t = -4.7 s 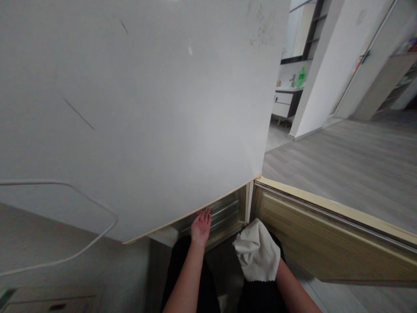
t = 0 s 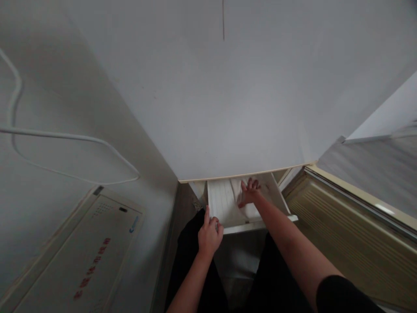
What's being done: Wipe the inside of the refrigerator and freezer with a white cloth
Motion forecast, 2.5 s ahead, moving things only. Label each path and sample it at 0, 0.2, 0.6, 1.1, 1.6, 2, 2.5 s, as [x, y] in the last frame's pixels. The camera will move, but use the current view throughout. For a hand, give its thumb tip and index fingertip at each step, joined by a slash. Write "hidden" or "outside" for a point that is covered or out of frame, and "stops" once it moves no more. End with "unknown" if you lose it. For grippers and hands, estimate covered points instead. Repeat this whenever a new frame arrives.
white cloth: [248, 205] [231, 203] [228, 199] [239, 197] [243, 196] [246, 195] [225, 202]
right hand: [239, 208]/[242, 181] [225, 219]/[220, 191] [229, 213]/[228, 188] [241, 217]/[241, 185] unknown

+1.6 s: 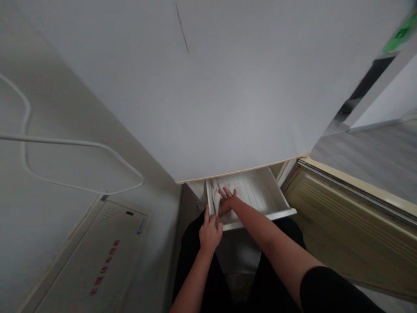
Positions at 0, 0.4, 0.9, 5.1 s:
white cloth: [243, 193] [247, 192] [225, 200] hidden
left hand: [217, 222]/[219, 221] [217, 221]/[219, 222] [217, 221]/[219, 221] [223, 218]/[209, 205]

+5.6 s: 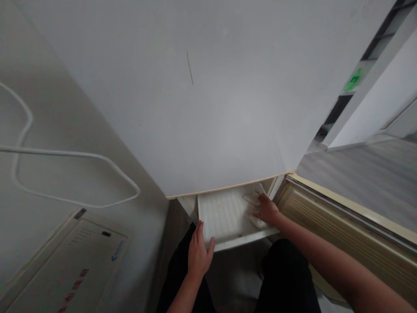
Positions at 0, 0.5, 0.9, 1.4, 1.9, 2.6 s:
white cloth: [257, 209] [258, 202] [261, 210] [265, 212] [270, 214] [202, 241]
left hand: [211, 237]/[203, 223] [209, 238]/[204, 222] [210, 237]/[206, 222] [210, 237]/[206, 223] [210, 237]/[206, 224] [193, 244]/[201, 237]
right hand: [256, 216]/[254, 210] [255, 196]/[243, 192] [272, 213]/[266, 213] unknown

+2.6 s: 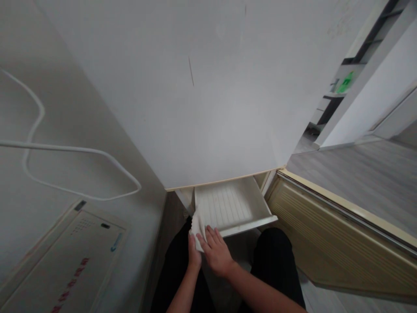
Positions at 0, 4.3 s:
white cloth: [198, 231] [224, 242]
left hand: [190, 235]/[198, 229] [214, 247]/[215, 240]
right hand: [202, 251]/[197, 235] [228, 231]/[217, 231]

